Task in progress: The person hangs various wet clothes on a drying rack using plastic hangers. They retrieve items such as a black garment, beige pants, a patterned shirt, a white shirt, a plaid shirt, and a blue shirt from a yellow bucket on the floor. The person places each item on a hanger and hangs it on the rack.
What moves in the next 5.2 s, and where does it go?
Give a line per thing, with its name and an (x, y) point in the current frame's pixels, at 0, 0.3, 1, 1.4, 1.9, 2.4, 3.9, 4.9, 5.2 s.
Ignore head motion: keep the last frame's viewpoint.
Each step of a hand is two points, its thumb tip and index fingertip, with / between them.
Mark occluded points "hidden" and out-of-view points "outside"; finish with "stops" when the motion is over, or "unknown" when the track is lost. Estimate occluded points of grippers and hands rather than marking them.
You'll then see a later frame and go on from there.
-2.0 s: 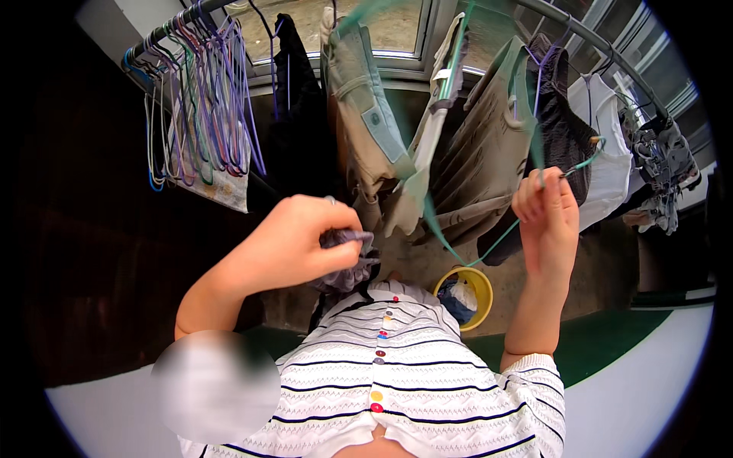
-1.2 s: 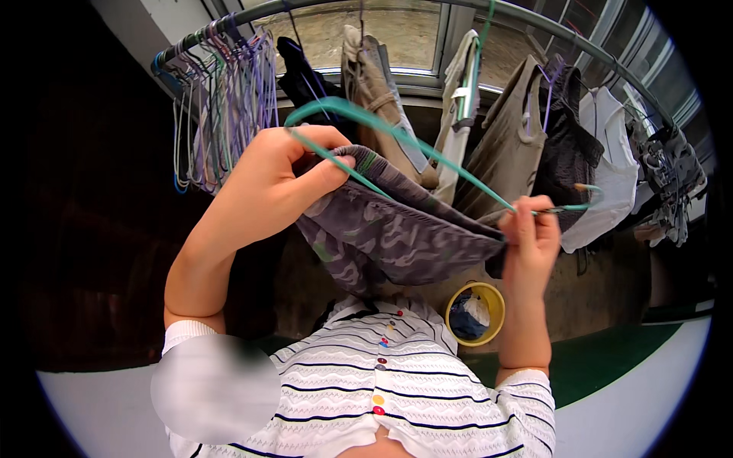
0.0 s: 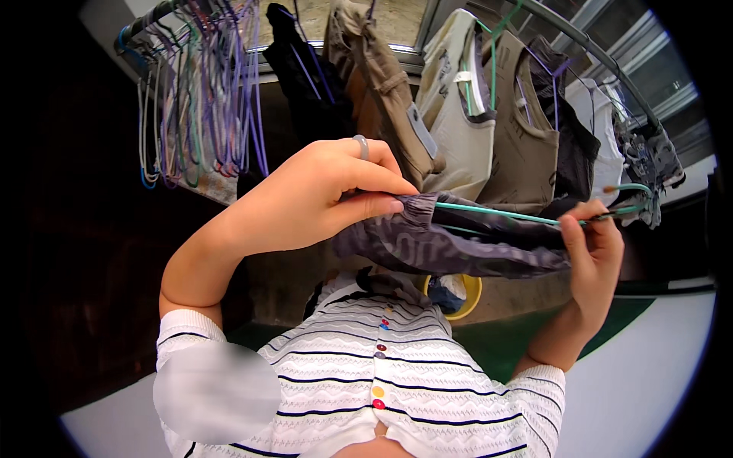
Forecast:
teal plastic hanger: (521, 216) (525, 220) (386, 140) (480, 246) (509, 272) (518, 200) (432, 47) stops
purple-gray camouflage shorts: (458, 243) (451, 235) (409, 227) (423, 254) (451, 254) (490, 286) (408, 121) (460, 161) (438, 168)
beige pants on a hanger: (384, 103) (384, 103) (384, 103) (384, 103) (373, 108) (317, 117) (323, 103) stops
left hand: (386, 210)/(407, 191) (371, 206)/(377, 192) (229, 162)/(234, 159) (310, 209)/(307, 202) (358, 72)/(333, 24) (288, 68)/(286, 24) (410, 127)/(397, 78) (489, 135)/(485, 113) (550, 203)/(560, 196)
right hand: (568, 217)/(573, 225) (547, 228)/(550, 216) (556, 249)/(569, 243) (525, 286)/(526, 244) (534, 296)/(526, 304) (536, 241)/(532, 256) (402, 147)/(411, 139) (476, 214)/(494, 207) (468, 226)/(479, 223)

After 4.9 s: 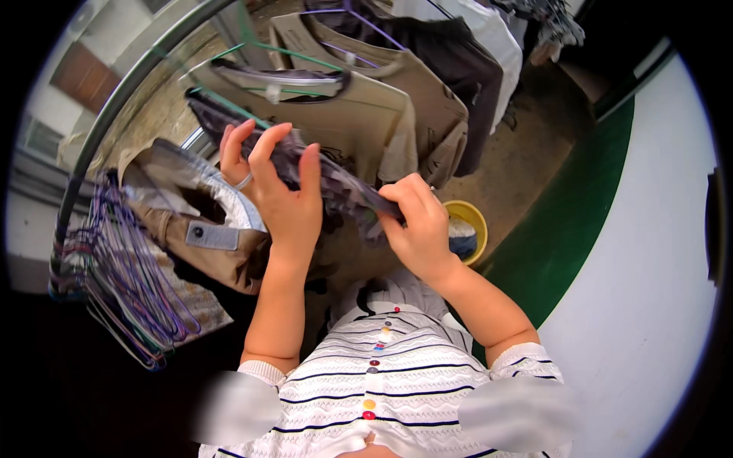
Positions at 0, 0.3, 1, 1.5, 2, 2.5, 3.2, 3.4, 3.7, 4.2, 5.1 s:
purple-gray camouflage shorts: (321, 177) (323, 184) hidden hidden hidden (261, 182) stops
white ribbed shirt: (460, 227) (460, 227) (460, 227) (454, 229) (527, 213) (534, 194) (476, 252) (455, 220) (408, 230) (328, 264) (222, 357)
left hand: (314, 142)/(291, 128) (416, 157)/(418, 144) (440, 236)/(442, 234) (446, 234)/(445, 230) (530, 241)/(531, 243) (494, 228)/(506, 201) (426, 255)/(410, 237) (408, 284)/(368, 224) (395, 276)/(384, 237) (287, 350)/(280, 339) (199, 381)/(201, 377)
right hand: (376, 205)/(384, 188) (389, 210)/(396, 200) (438, 268)/(447, 253) (466, 260)/(470, 258) (506, 234)/(492, 222) (563, 201)/(553, 188) (603, 173)/(607, 170) (543, 140)/(555, 136) (384, 246)/(393, 230) (286, 176)/(315, 171) (181, 338)/(168, 333)

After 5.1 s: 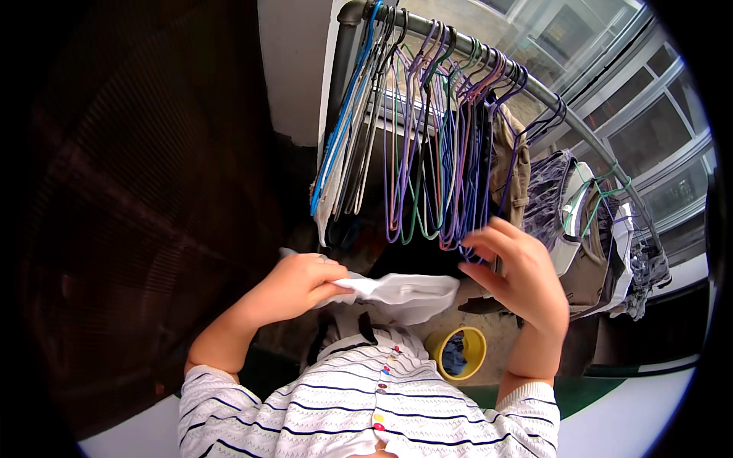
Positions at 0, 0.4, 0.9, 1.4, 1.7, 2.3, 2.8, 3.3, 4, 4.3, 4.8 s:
white ribbed shirt: (395, 294) (378, 284) (381, 293) (400, 301) (422, 312) (485, 324) (527, 311) (545, 298) (557, 327) (566, 336) (570, 370)
light purple plastic hanger: (401, 137) (418, 126) (428, 131) (543, 181) (539, 242) (586, 298) (583, 291) (591, 314) (610, 304) (614, 329) (618, 385)
left hand: (350, 289)/(348, 286) (380, 297)/(371, 292) (386, 303)/(372, 298) (414, 313)/(399, 307) (449, 323)/(429, 317) (524, 324)/(512, 321) (590, 302)/(577, 302) (603, 275)/(593, 269) (576, 288)/(574, 281) (575, 308)/(571, 303) (534, 332)/(539, 321)
right hand: (471, 263)/(478, 250) (416, 167)/(423, 155) (441, 162)/(447, 132) (520, 282)/(544, 248) (514, 282)/(509, 282) (586, 304)/(577, 319) (583, 311)/(574, 325) (605, 327)/(598, 336) (615, 336)/(608, 344) (613, 351)/(621, 338) (621, 390)/(617, 394)

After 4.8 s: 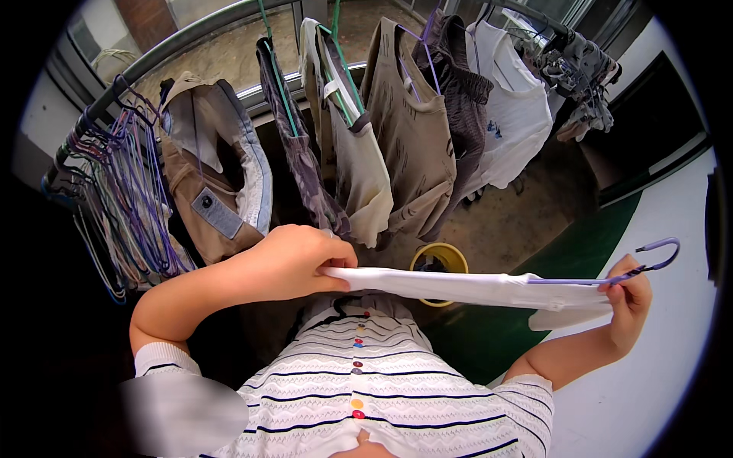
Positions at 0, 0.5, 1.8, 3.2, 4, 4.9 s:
cream shirt on a green hanger: (349, 143) (337, 111) (309, 139) stops
white ribbed shirt: (481, 290) (456, 284) (375, 104) stops
light purple plastic hanger: (596, 281) (477, 257) (394, 36) stops
blue and pink plaid shirt: hidden hidden hidden (442, 272) (501, 285) (543, 227)
blue denim garment: (431, 266) (431, 266) (431, 266) (439, 279) stops
left hand: (341, 284)/(347, 262) (361, 166)/(377, 155) (435, 279)/(455, 247) (428, 262)/(425, 262) (472, 270)/(476, 274) (533, 214)/(547, 146)
right hand: (608, 283)/(605, 289) (494, 275)/(493, 277) (507, 129)/(534, 93) (436, 278)/(438, 276) (514, 298)/(519, 299) (567, 263)/(566, 246)

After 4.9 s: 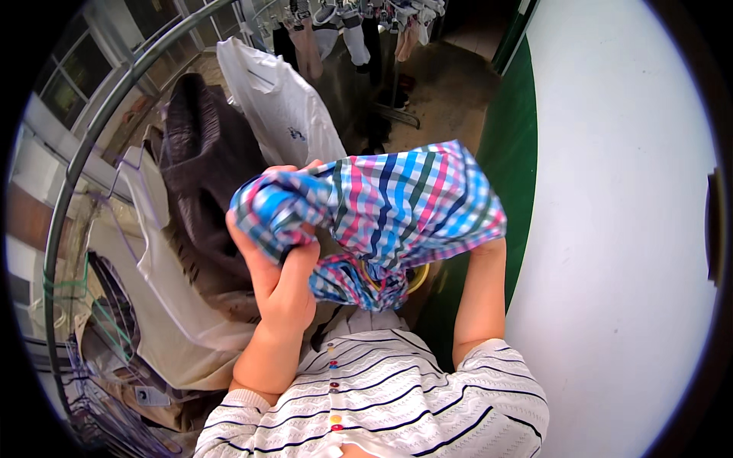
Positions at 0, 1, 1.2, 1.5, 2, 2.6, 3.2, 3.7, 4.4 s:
blue and pink plaid shirt: (378, 212) (269, 272) (255, 272) (302, 265) (275, 277) (232, 385) outside outside outside
dark purple plastic hanger: hidden hidden hidden hidden hidden hidden (123, 436) (123, 436) (117, 405)
left hand: (315, 246)/(251, 173) (114, 300)/(106, 273) (106, 294)/(110, 265) (254, 285)/(184, 203) (230, 251)/(238, 230) (174, 430)/(171, 407) outside outside outside
right hand: (465, 196)/(453, 176) (377, 138)/(399, 105) (344, 190)/(338, 160) (298, 236)/(298, 211) (381, 274)/(310, 253) (264, 300)/(254, 307) outside/(195, 447) outside (132, 420)/(108, 387)

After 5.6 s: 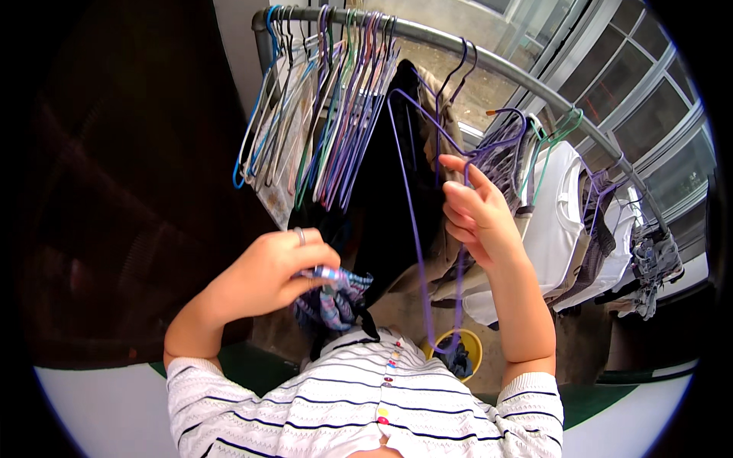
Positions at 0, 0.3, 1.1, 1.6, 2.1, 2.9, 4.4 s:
blue and pink plaid shirt: (332, 298) (320, 279) (329, 265) (338, 267) (358, 283) (421, 278) (415, 274)
dark purple plastic hanger: (452, 172) (483, 227) (375, 309) (421, 287) (472, 263) (495, 268) (361, 230)
left hand: (326, 282)/(332, 267) (318, 241)/(329, 223) (346, 246)/(355, 229) (289, 209)/(298, 188) (319, 347)/(334, 310) (380, 298)/(403, 241) (288, 223)/(306, 206)
right hand: (450, 185)/(446, 169) (501, 256)/(490, 252) (385, 317)/(383, 306) (457, 281)/(452, 280) (446, 259)/(449, 253) (456, 266)/(457, 256) (530, 250)/(524, 251)

